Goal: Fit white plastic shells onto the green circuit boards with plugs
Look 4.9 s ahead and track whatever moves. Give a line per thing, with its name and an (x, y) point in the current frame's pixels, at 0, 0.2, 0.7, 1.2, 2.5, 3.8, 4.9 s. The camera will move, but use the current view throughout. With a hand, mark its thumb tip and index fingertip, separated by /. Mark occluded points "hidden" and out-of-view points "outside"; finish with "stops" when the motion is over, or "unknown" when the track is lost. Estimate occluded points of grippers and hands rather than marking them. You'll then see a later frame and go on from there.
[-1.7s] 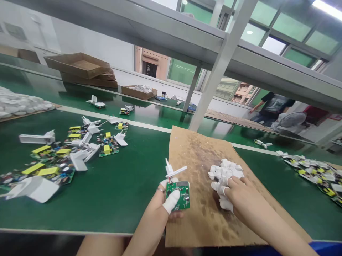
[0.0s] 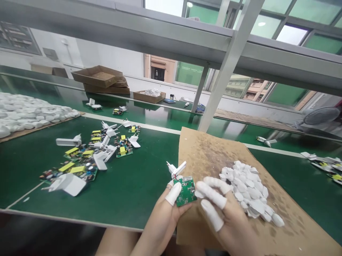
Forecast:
green circuit board with white plug: (184, 191) (183, 192) (187, 194) (183, 197) (184, 195) (177, 190) (181, 188)
small white oval piece: (199, 193) (190, 191) (189, 198) (183, 198) (184, 194) hidden hidden
left hand: (178, 182)/(182, 173) (181, 183)/(184, 174) (196, 193)/(186, 178) (186, 188)/(182, 179) (180, 184)/(183, 180) (184, 190)/(179, 172) (188, 188)/(182, 175)
right hand: (207, 200)/(197, 188) (195, 197)/(190, 176) (195, 209)/(208, 175) (184, 204)/(186, 177) (187, 190)/(187, 170) (217, 193)/(220, 196) (231, 212)/(230, 203)

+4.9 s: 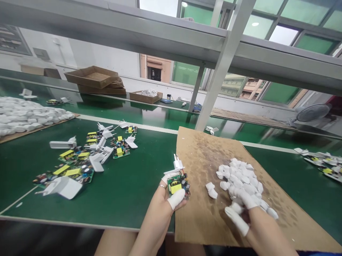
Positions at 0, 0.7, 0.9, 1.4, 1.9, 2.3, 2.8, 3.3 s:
green circuit board with white plug: (178, 186) (190, 199) (188, 202) (194, 198) (195, 198) hidden hidden hidden
small white oval piece: (237, 208) (189, 184) (186, 186) (187, 186) (177, 189) hidden hidden hidden
left hand: (185, 186)/(180, 174) (193, 198)/(185, 177) (192, 199)/(183, 175) (174, 188)/(179, 177) (176, 192)/(183, 179) (169, 206)/(179, 178) (173, 195)/(174, 183) (168, 194)/(168, 184)
right hand: (228, 208)/(227, 199) (198, 187)/(185, 174) (196, 190)/(188, 177) (184, 207)/(192, 178) (190, 204)/(194, 178) (188, 212)/(200, 185) (183, 216)/(192, 188) (181, 211)/(191, 184)

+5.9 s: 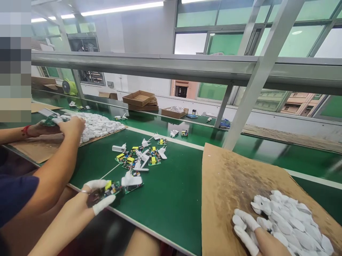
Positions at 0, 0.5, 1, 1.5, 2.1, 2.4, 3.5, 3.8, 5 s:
green circuit board with white plug: (111, 188) (162, 168) (194, 188) (203, 202) (204, 208) (204, 207) (207, 215) (207, 216) (204, 202)
green circuit board with white plug: hidden hidden (179, 175) (187, 178) stops
small white oval piece: hidden hidden (248, 217) (207, 208) (203, 211) (203, 208) (205, 214) (205, 214) (200, 199)
left hand: (112, 192)/(107, 185) (167, 172)/(166, 163) (191, 184)/(191, 175) (196, 194)/(203, 191) (212, 209)/(205, 198) (211, 207)/(209, 201) (217, 221)/(209, 197) (209, 210)/(211, 202) (193, 203)/(193, 183)

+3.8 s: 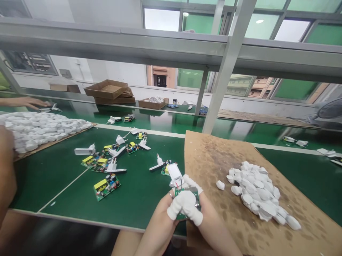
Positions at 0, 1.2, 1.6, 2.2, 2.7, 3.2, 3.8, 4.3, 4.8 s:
green circuit board with white plug: (186, 203) (178, 192) (188, 191) (187, 200) (186, 196) (200, 210) (200, 214) (196, 213) (178, 204)
small white oval piece: (186, 200) (178, 188) hidden hidden hidden hidden hidden hidden hidden
small white oval piece: hidden hidden (195, 231) (191, 191) (185, 188) (190, 202) (186, 207) (185, 208) hidden
left hand: (189, 195)/(191, 187) (172, 194)/(171, 174) (197, 195)/(188, 182) (193, 202)/(192, 182) (194, 199)/(185, 179) (189, 203)/(194, 190) (186, 208)/(191, 190) (174, 199)/(180, 186) unknown
right hand: (184, 196)/(185, 175) (221, 183)/(217, 177) (199, 226)/(192, 229) (196, 197)/(191, 190) (201, 198)/(198, 178) (193, 225)/(202, 185) (194, 228)/(202, 190) (199, 226)/(200, 192) (180, 215)/(179, 181)

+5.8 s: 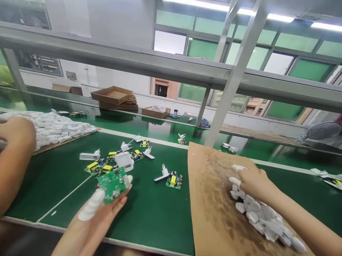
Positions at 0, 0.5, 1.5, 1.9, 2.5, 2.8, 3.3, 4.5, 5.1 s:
green circuit board with white plug: (113, 185) (180, 192) (191, 199) (195, 204) (192, 201) (193, 202) (195, 204) (199, 214) (203, 215)
small white oval piece: hidden hidden hidden hidden hidden (232, 219) (216, 214) (198, 213) (201, 214)
left hand: (115, 188)/(118, 174) (179, 186)/(182, 179) (186, 191)/(180, 179) (187, 192)/(190, 188) (185, 193)/(185, 186) (189, 195)/(185, 186) (187, 194)/(190, 188) (204, 209)/(199, 198) (211, 218)/(206, 199)
right hand: (235, 177)/(234, 171) (243, 185)/(238, 186) (258, 178)/(248, 181) (235, 187)/(227, 185) (224, 215)/(216, 207) (258, 242)/(242, 237) (222, 218)/(214, 210) (198, 230)/(200, 195) (203, 205)/(195, 194)

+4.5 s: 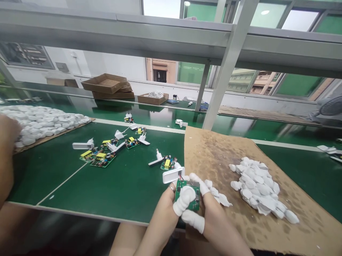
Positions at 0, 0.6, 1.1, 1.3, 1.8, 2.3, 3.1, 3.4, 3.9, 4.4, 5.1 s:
green circuit board with white plug: (188, 195) (191, 196) (189, 198) (190, 199) (192, 197) (182, 184) (183, 188) (183, 188) (188, 193) (189, 192) (195, 197)
small white oval piece: hidden hidden hidden hidden hidden hidden (219, 193) (219, 195) (197, 186) (189, 185) (185, 191)
left hand: (193, 191)/(190, 180) (199, 199)/(197, 181) (191, 188)/(194, 184) (193, 191)/(194, 183) (187, 191)/(187, 179) (186, 185)/(181, 177) (193, 186)/(188, 179) (195, 189)/(188, 179) (197, 195)/(190, 176) (195, 193)/(188, 175) (186, 186)/(190, 178)
right hand: (186, 209)/(192, 177) (193, 187)/(186, 177) (189, 194)/(189, 173) (192, 198)/(188, 176) (203, 186)/(191, 176) (215, 196)/(210, 176) (219, 191)/(218, 191) (231, 209)/(229, 207) (203, 198)/(192, 184) (202, 197)/(201, 173) (194, 207)/(200, 183)

